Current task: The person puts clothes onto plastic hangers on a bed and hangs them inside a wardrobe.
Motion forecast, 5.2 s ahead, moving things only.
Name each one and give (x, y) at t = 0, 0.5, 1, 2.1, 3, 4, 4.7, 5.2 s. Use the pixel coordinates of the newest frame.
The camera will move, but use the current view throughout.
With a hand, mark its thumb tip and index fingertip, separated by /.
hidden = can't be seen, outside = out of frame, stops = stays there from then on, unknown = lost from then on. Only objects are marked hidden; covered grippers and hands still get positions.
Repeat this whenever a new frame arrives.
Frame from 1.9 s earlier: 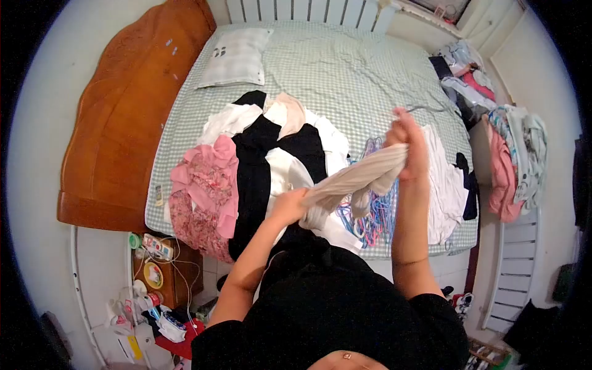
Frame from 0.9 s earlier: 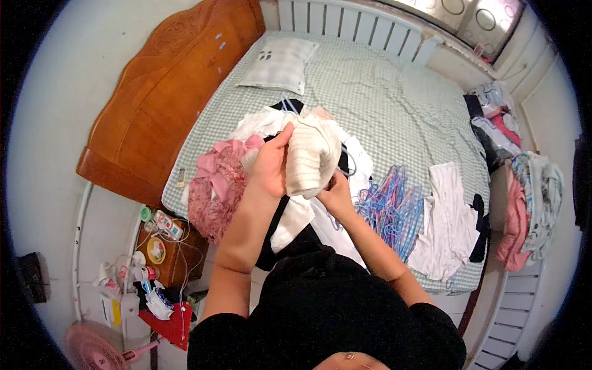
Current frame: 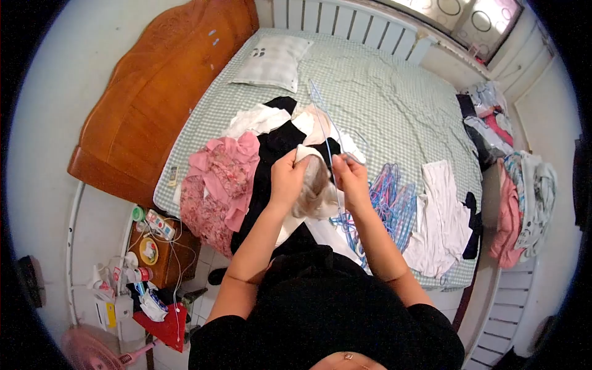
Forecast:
beige ribbed top: (313, 185) (297, 185) (307, 165) (348, 184) (403, 215) (460, 232) (465, 227) (438, 282)
light blue plastic hanger: (331, 157) (335, 177) (336, 184) (368, 162) (397, 187) (476, 212) (476, 219) (413, 319)
white shirts on purple hangers: (440, 222) (440, 222) (440, 222) (440, 222) (440, 222) (441, 230) (447, 225) (486, 236)
left hand: (309, 157)/(310, 156) (273, 129)/(274, 128) (327, 147)/(331, 138) (342, 199)/(340, 178) (392, 197)/(393, 198) (482, 207)/(477, 212) (480, 215)/(476, 220) (411, 328)/(410, 322)
right hand: (336, 157)/(333, 167) (349, 197)/(341, 191) (345, 179)/(337, 174) (365, 150)/(365, 145) (427, 258)/(423, 256) (435, 267)/(432, 270) (458, 259)/(456, 262) (516, 251)/(519, 240)

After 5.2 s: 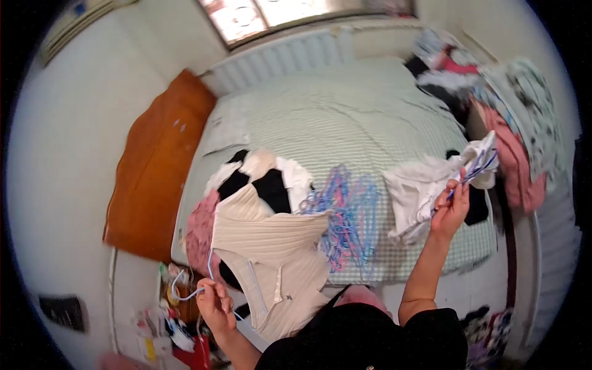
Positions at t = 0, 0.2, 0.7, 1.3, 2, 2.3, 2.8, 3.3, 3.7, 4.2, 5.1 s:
beige ribbed top: (273, 259) (246, 308) outside outside outside outside outside outside hidden hidden hidden
light blue plastic hanger: (213, 282) (185, 344) outside outside hidden hidden hidden hidden hidden hidden hidden
white shirts on purple hangers: (435, 190) (412, 208) outside outside outside hidden hidden hidden hidden hidden hidden
left hand: (202, 286)/(210, 285) (178, 347)/(185, 345) outside outside unknown
right hand: (463, 186)/(462, 169) (354, 249)/(358, 213) outside outside outside unknown

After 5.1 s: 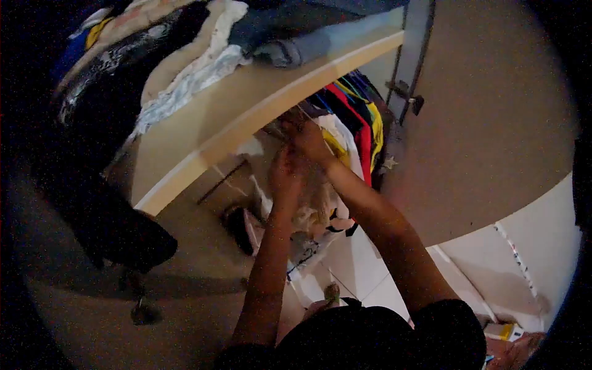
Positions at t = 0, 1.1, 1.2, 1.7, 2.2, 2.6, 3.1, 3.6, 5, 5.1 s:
beige ribbed top: (310, 190) (284, 190) (289, 191) (266, 175) (266, 175) hidden hidden hidden hidden hidden
light blue plastic hanger: (289, 137) (259, 139) (267, 141) hidden hidden hidden hidden hidden hidden hidden
left hand: (301, 158)/(291, 143) (263, 136)/(266, 142) (273, 144)/(274, 146) (369, 218)/(360, 202) (470, 350)/(482, 348) unknown
right hand: (286, 126)/(285, 118) (341, 211)/(338, 202) (351, 221)/(348, 213) (408, 280)/(403, 277) (453, 361)/(451, 356) outside unknown

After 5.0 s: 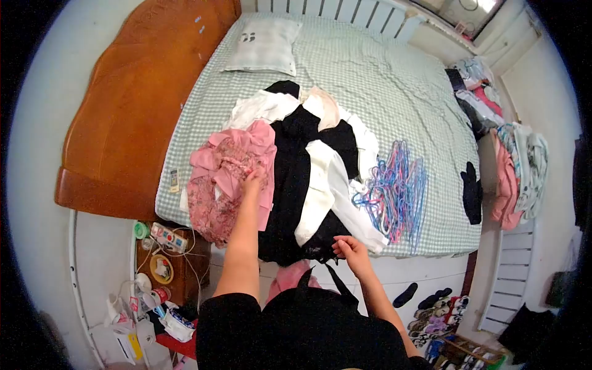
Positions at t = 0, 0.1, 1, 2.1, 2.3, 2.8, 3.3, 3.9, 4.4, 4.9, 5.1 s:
pink floral dress: (229, 180) (231, 179) (314, 206) (326, 132) (325, 153) (349, 155) (347, 162) (342, 168) (335, 186) (358, 144) (388, 72)
left hand: (262, 172)/(261, 167) (259, 167)/(262, 165) (319, 218)/(309, 213) (301, 185)/(296, 182) (311, 192)/(307, 189) (360, 188)/(372, 174) (317, 198)/(317, 188) (294, 211)/(311, 203) (310, 251)/(315, 246) (293, 125)/(301, 112) (265, 99)/(277, 60)
right hand: (340, 241)/(335, 239) (341, 237)/(335, 235) (379, 203)/(371, 201) (391, 149)/(387, 149) (366, 187)/(363, 184) (388, 166)/(385, 155) (392, 206)/(393, 204) (372, 204)/(365, 203) (378, 248)/(372, 247) (416, 115)/(412, 119) (510, 109)/(504, 102)

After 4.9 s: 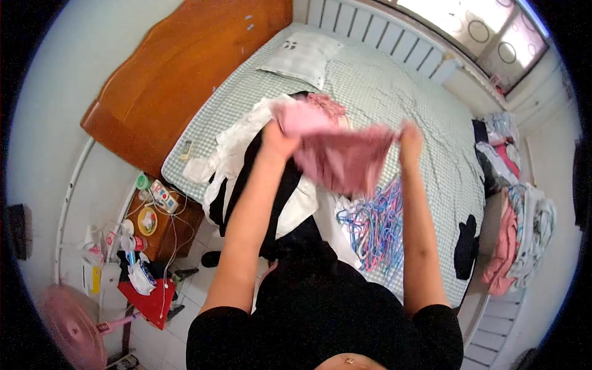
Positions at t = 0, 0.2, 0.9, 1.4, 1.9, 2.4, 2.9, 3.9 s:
pink floral dress: (338, 148) (349, 71) (322, 160) (337, 159) (358, 165) (358, 153) (343, 143) (372, 107)
lavender plastic hanger: hidden hidden hidden (406, 233) (412, 230) (428, 224) (373, 208) (411, 125)
left hand: (279, 114)/(289, 107) (233, 74)/(250, 52) (267, 207)/(272, 203) (278, 200)/(285, 198) (311, 187)/(313, 183) (330, 177)/(330, 166) (335, 159)/(335, 155) (353, 185)/(347, 173)
right hand: (403, 136)/(400, 140) (473, 112)/(467, 105) (351, 226)/(351, 225) (390, 250)/(390, 250) (402, 250)/(404, 250) (426, 235)/(428, 228) (384, 226)/(382, 216) (415, 119)/(410, 111)

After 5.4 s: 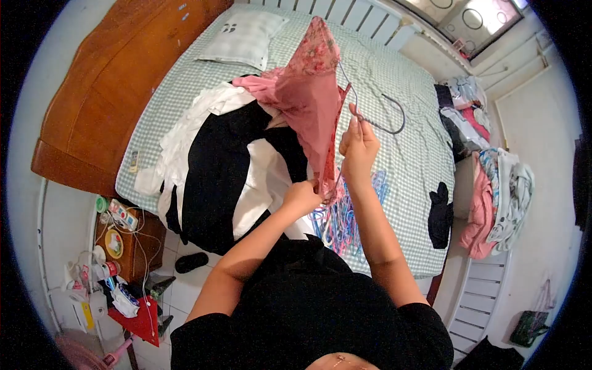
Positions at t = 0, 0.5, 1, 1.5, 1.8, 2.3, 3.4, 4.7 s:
pink floral dress: (310, 102) (296, 125) (304, 137) (402, 96) (498, 138) (442, 188) (424, 203) (424, 203)
lavender plastic hanger: (356, 120) (324, 157) (341, 180) (479, 106) (553, 150) (438, 216) hidden hidden
blue plastic hanger: hidden hidden hidden hidden hidden hidden (389, 204) (307, 202)
left hand: (327, 191)/(319, 187) (287, 160)/(275, 148) (251, 155)/(258, 142) (279, 167)/(276, 148) (306, 188)/(308, 176) (336, 216)/(338, 206) (319, 229)/(317, 219) (234, 225)/(232, 221)
right hand: (353, 120)/(349, 108) (335, 165)/(328, 153) (353, 194)/(345, 177) (469, 101)/(464, 97) (555, 138)/(559, 138) (433, 216)/(433, 213) (381, 219)/(384, 216) (319, 208)/(318, 210)

